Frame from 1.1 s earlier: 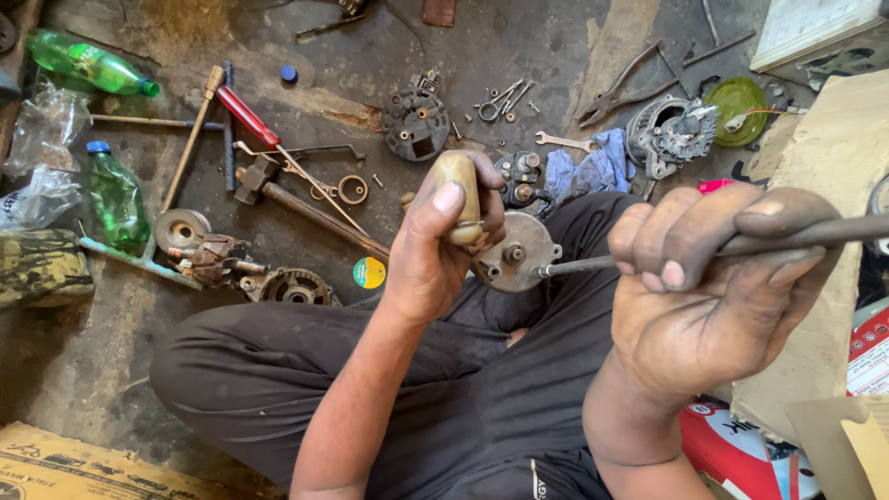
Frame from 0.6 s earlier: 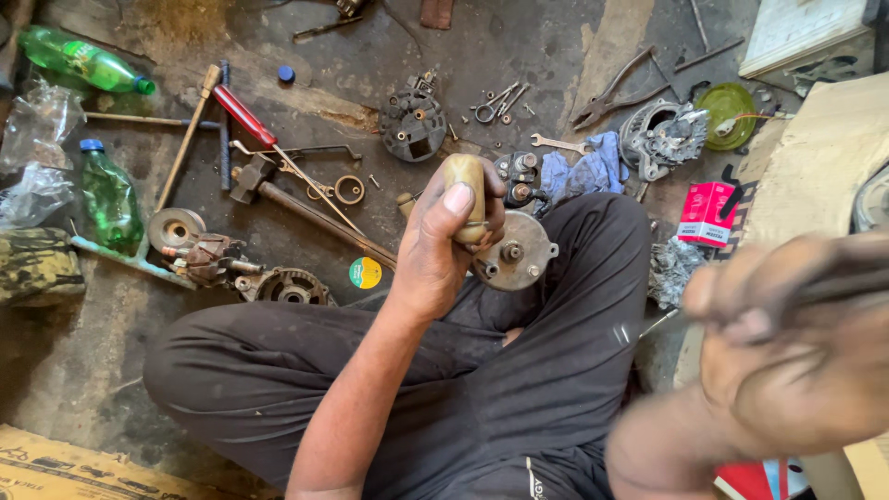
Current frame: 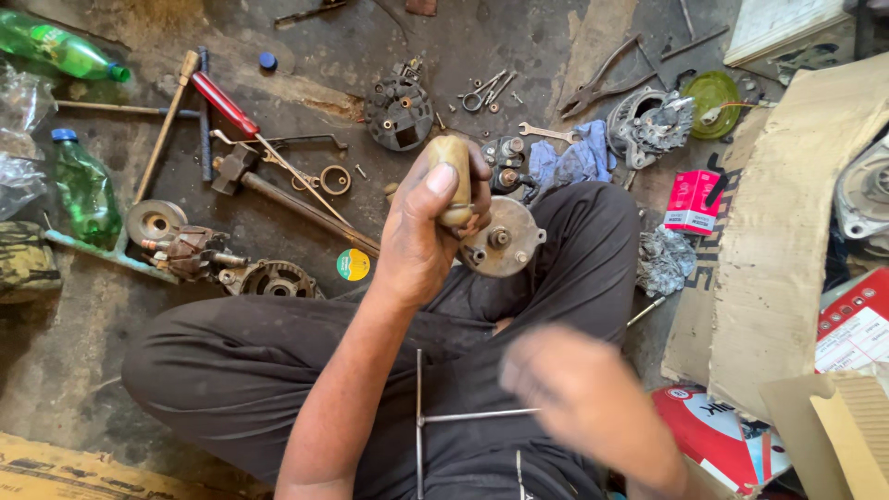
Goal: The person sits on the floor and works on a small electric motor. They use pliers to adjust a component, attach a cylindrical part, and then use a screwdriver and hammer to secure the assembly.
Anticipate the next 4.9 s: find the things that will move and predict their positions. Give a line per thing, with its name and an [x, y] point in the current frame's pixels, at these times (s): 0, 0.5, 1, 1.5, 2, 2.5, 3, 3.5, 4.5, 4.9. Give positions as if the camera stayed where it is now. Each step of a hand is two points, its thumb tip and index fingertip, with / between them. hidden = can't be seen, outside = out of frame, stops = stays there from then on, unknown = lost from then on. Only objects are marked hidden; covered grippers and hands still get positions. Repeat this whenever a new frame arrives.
screwdriver with yellowish handle: [450, 181] [450, 183] [451, 189] [450, 200] [459, 186] [477, 171] [487, 162] [484, 170] [490, 160] [486, 158]
starter motor with round metal end cap: [501, 232] [500, 227] [506, 204] [509, 190] [510, 190] [516, 186] [518, 186] [522, 190] [523, 203] [516, 207]
left hand: [442, 172]/[480, 171] [442, 178]/[479, 177] [447, 188]/[475, 186] [486, 217]/[453, 191] [471, 205]/[461, 171] [486, 179]/[486, 162] [480, 164]/[504, 150] [502, 175]/[498, 152] [520, 163]/[507, 156] [517, 161]/[505, 156]
right hand: [512, 378]/[515, 362] [580, 246]/[592, 229] [554, 158]/[560, 150] [552, 164]/[556, 159] [530, 192]/[527, 172] [525, 193]/[519, 175] [525, 192]/[519, 172] [524, 191]/[519, 174] [524, 191]/[524, 176] [524, 169]/[528, 155]

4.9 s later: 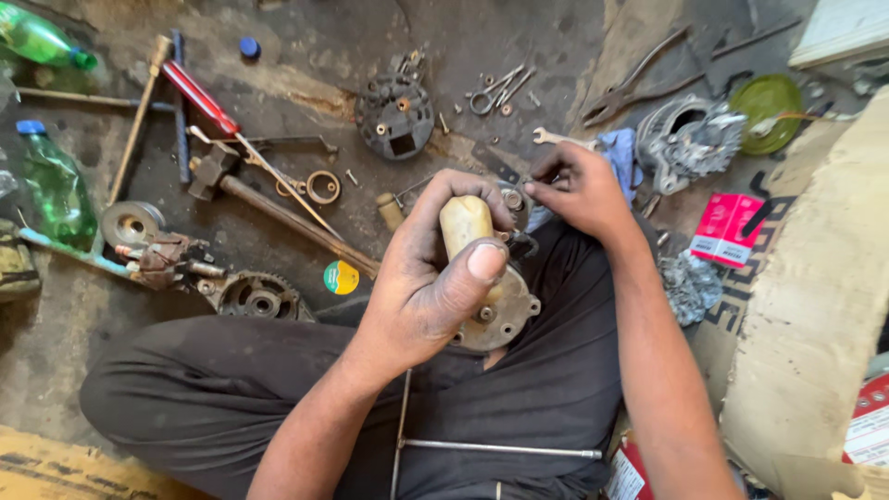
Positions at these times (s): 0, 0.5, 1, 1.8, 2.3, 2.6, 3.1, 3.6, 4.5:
screwdriver with yellowish handle: [467, 232] [464, 227] [466, 224] [483, 216] [494, 220] [484, 223] [462, 222] [455, 249] [467, 247]
starter motor with round metal end cap: [497, 299] [492, 316] [487, 312] [487, 314] [488, 322] [487, 325] [485, 314] [494, 315] [516, 283]
small metal bolt: hidden [595, 276] [511, 324] hidden hidden hidden hidden [610, 333] [544, 296]
left hand: [500, 251]/[494, 222] [487, 235]/[495, 211] [496, 234]/[499, 205] [511, 225]/[512, 200] [529, 236]/[516, 206] [526, 247]/[510, 209] [497, 234]/[491, 210] [440, 245]/[478, 218] [461, 248]/[485, 205]
right hand: [534, 187]/[540, 171] [602, 285]/[606, 263] [515, 333]/[528, 317] [523, 339]/[525, 325] [519, 337]/[529, 326] [519, 333]/[533, 327] [499, 339]/[523, 314] [617, 346]/[613, 320] [563, 299]/[549, 287]

